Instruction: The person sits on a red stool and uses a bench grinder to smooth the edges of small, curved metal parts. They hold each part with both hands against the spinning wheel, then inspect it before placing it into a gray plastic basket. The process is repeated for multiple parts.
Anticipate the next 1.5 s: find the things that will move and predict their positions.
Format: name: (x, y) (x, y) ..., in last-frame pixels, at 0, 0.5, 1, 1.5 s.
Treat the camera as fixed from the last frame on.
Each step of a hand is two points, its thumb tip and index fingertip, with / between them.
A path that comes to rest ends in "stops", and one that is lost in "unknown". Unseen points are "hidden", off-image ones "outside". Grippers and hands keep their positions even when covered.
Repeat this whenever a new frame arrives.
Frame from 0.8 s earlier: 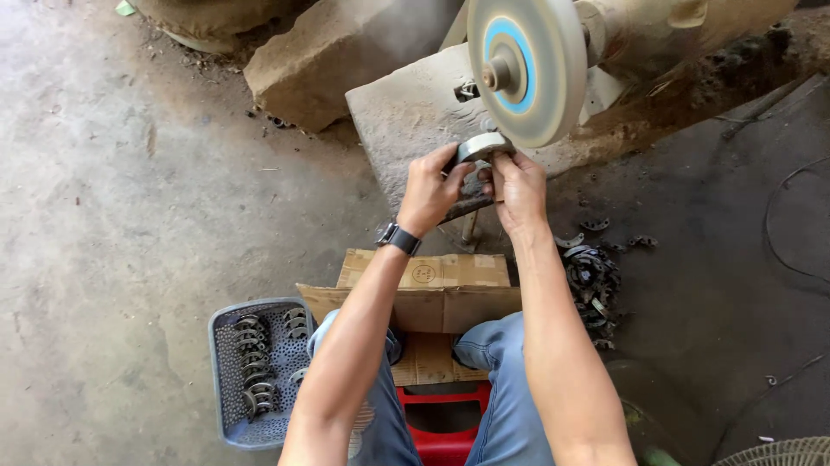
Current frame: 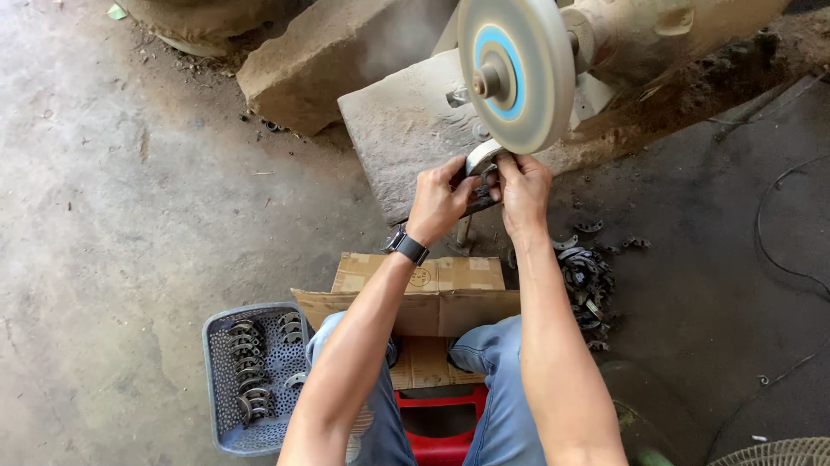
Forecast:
left hand: (476, 179)/(469, 171) (475, 173)/(468, 162) (456, 172)/(449, 154) (481, 167)/(476, 158)
right hand: (502, 151)/(493, 154) (501, 150)/(493, 150) (486, 148)/(479, 146) (507, 153)/(501, 148)

